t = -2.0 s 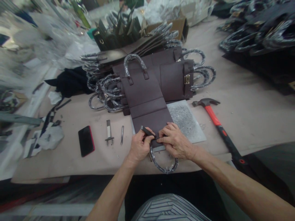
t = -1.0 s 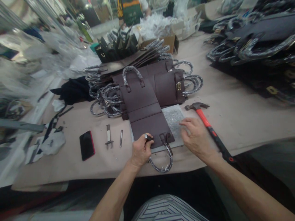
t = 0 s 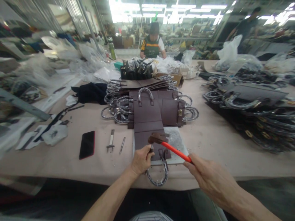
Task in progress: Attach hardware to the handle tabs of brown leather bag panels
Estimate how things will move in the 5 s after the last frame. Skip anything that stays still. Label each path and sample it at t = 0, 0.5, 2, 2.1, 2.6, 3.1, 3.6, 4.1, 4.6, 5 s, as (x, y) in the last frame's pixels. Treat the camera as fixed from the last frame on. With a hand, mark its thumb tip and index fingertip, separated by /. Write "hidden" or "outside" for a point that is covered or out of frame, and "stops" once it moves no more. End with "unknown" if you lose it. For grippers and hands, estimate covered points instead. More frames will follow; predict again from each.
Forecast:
claw hammer with red and black handle: (182, 156) (184, 157) (198, 154) (198, 154) (198, 154) (198, 154) (198, 154) (198, 154) (199, 158) (205, 147)
right hand: (185, 161)/(191, 168) (190, 161)/(195, 170) (158, 151)/(156, 149) (159, 151)/(156, 151) (159, 151)/(153, 152) (162, 149)/(161, 144) (162, 150)/(161, 144) (169, 148)/(168, 142) (198, 161)/(199, 159) (201, 151)/(201, 160)

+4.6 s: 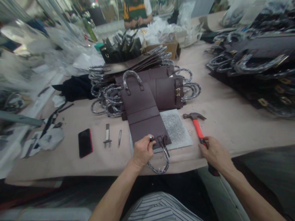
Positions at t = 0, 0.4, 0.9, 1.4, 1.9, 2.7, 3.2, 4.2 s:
claw hammer with red and black handle: (202, 140) (207, 131) (187, 154) (198, 145) (202, 129) (203, 134) stops
flat steel chisel punch: (151, 139) (153, 138) (152, 139) (152, 138) (152, 139) (110, 130) (112, 130) (113, 135)
thin round steel punch: (120, 138) (120, 138) (120, 138) (120, 138) (120, 138) (120, 138) (120, 138) (141, 131)
left hand: (153, 140)/(154, 139) (153, 141)/(155, 139) (153, 141)/(155, 140) (153, 141)/(155, 139) (153, 141)/(156, 139) (115, 135)/(116, 135) (114, 134)/(116, 135) (147, 133)/(143, 133)
right hand: (201, 143)/(203, 140) (203, 137)/(203, 147) (195, 160)/(204, 168) (195, 151)/(204, 160) (189, 132)/(191, 128) (158, 143)/(155, 134) (157, 140)/(155, 133) (157, 143)/(155, 134)

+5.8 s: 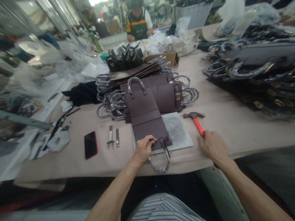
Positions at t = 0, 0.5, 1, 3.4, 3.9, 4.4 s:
claw hammer with red and black handle: (203, 134) (197, 134) (177, 153) (202, 136) stops
brown leather bag panel with wrapped handles: (146, 117) (146, 117) (146, 117) (183, 22) (226, 39) (264, 54)
right hand: (199, 135)/(201, 134) (189, 140)/(193, 149) (184, 154)/(190, 160) (263, 28)/(265, 31) unknown

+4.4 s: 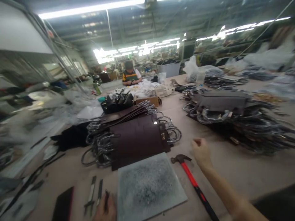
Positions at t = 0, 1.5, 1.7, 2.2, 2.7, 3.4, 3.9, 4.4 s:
brown leather bag panel with gold clasp: (137, 140) (123, 161) (128, 163) (131, 159) (131, 157) (132, 160) stops
right hand: (193, 140)/(192, 138) (153, 201)/(157, 207) (151, 215)/(153, 205) unknown

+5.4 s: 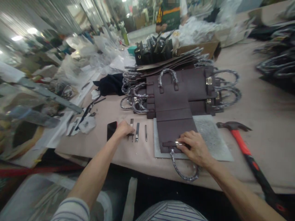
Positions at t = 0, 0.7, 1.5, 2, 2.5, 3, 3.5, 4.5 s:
two-pronged steel punch: (131, 129) (148, 133) (147, 141) (153, 142) (153, 143) (153, 143) (156, 143) (161, 142)
left hand: (134, 132)/(130, 130) (154, 136)/(151, 132) (156, 142)/(154, 139) (160, 144)/(160, 141) (161, 145)/(161, 143) (161, 145)/(160, 142) (163, 144)/(164, 144) (165, 143)/(167, 141)
right hand: (177, 144)/(177, 143) (177, 145)/(177, 143) (172, 156)/(165, 151) (172, 157)/(165, 151) (172, 158)/(165, 151) (172, 158)/(165, 152) (172, 158)/(166, 153) (181, 158)/(174, 153)

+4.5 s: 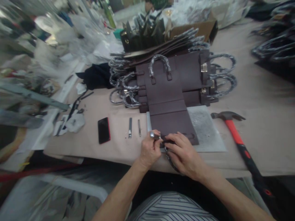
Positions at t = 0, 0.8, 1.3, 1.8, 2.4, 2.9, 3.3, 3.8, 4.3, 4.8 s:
claw hammer with red and black handle: (240, 145) (252, 149) (213, 149) (235, 141) (250, 136) (246, 142) stops
two-pronged steel punch: (156, 137) (164, 135) (162, 138) (163, 136) (160, 136) (153, 133) (150, 133) (158, 133) stops
left hand: (161, 138)/(162, 136) (163, 139)/(166, 138) (163, 140)/(166, 138) (163, 140)/(166, 137) (163, 140)/(165, 138) (160, 135)/(159, 133) (161, 135)/(159, 132) (170, 135)/(169, 133) stops
right hand: (177, 152)/(169, 148) (249, 131)/(248, 147) (214, 164)/(222, 170) unknown

